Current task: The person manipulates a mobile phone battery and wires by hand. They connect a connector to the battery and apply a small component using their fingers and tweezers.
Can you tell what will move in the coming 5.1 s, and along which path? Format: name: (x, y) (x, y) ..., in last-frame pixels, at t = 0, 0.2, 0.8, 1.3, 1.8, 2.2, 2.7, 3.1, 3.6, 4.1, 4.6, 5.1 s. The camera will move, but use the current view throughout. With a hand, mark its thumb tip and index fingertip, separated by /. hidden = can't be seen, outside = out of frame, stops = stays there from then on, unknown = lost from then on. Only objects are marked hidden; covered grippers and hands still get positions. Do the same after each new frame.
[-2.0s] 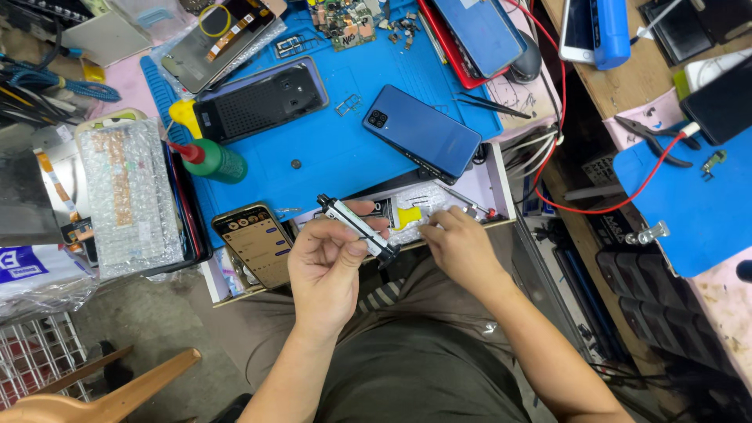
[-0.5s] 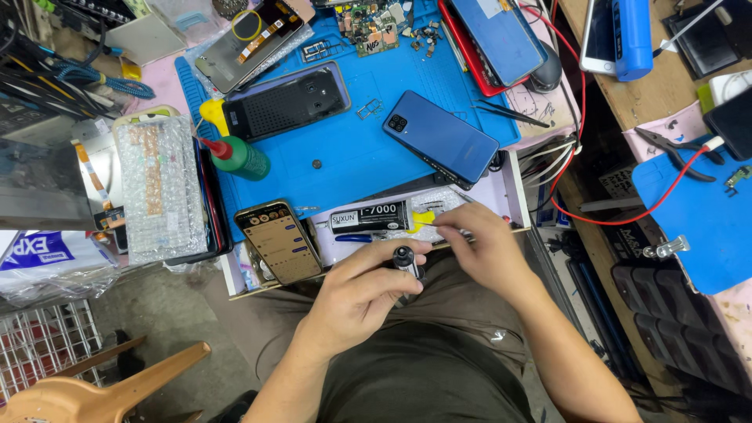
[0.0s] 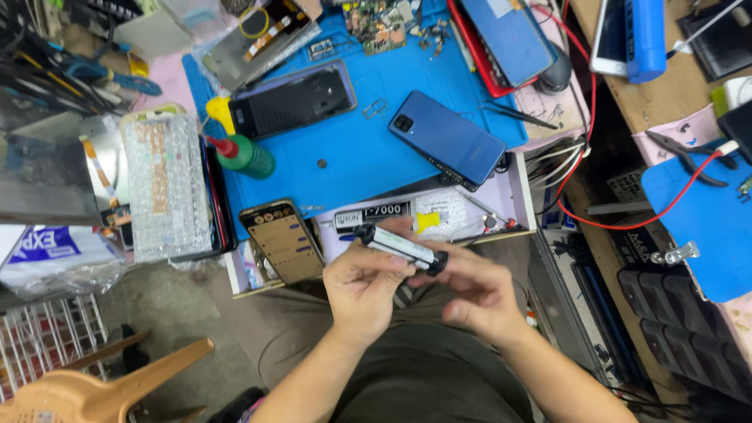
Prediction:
black syringe with white label: (401, 248) (410, 250) (394, 245) (394, 246) (393, 251) (412, 260) (422, 274) (423, 279) (424, 277) (427, 279) (429, 288) (366, 155)
black tweezers: (522, 116) (522, 116) (522, 116) (522, 116) (516, 114) (503, 148) (485, 280) (482, 283) (491, 283) (482, 284) (487, 291) (479, 254)
left hand: (406, 266)/(402, 265) (413, 270)/(410, 269) (399, 257)/(391, 252) (400, 262)/(393, 257) (399, 266)/(398, 263) (414, 282)/(422, 275) (420, 307)/(427, 299) (422, 307)/(422, 304) (420, 305)/(422, 302) (422, 306)/(422, 303) (421, 311)/(424, 309) (376, 165)/(374, 160)
right hand: (452, 311)/(436, 263) (445, 313)/(430, 259) (524, 300)/(504, 319) (509, 301)/(493, 325) (524, 128)/(526, 108) (515, 155)/(511, 143) (507, 276)/(499, 258) (514, 286)/(498, 262) (527, 298)/(508, 262) (515, 300)/(497, 266) (514, 283)/(498, 263) (486, 253)/(486, 242)

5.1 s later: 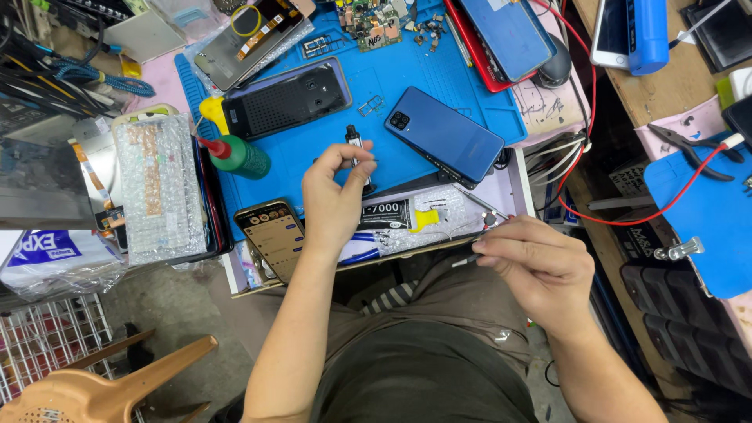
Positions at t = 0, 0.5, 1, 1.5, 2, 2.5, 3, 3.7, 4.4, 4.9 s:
black tweezers: (472, 257) (479, 249) (475, 282) (468, 296) (459, 296) (459, 288) (453, 294) (455, 292) stops
small dark phone component: hidden hidden (417, 268) (427, 294) (416, 286) (420, 292) (429, 301) stops
left hand: (371, 165)/(368, 160) (377, 188)/(374, 178) (407, 275)/(404, 263) (421, 301)/(410, 286) (408, 294)/(403, 280) (405, 293)/(402, 254) (414, 302)/(406, 265) (416, 307)/(409, 265) (416, 310)/(409, 270) (413, 308)/(404, 268)
right hand: (482, 255)/(482, 243) (481, 264)/(482, 247) (473, 287)/(487, 275) (475, 293)/(487, 284) (472, 286)/(481, 283) (471, 279)/(484, 282) (470, 278)/(483, 292) (473, 287)/(479, 291) stops

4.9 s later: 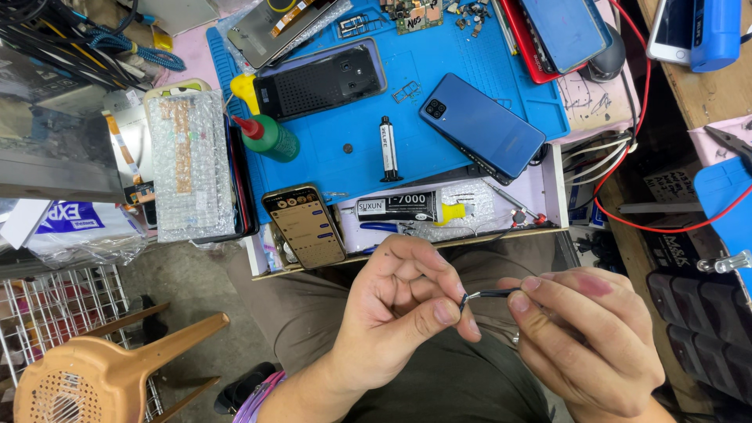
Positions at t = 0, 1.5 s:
right hand: (513, 291)/(519, 297) (511, 314)/(520, 308)

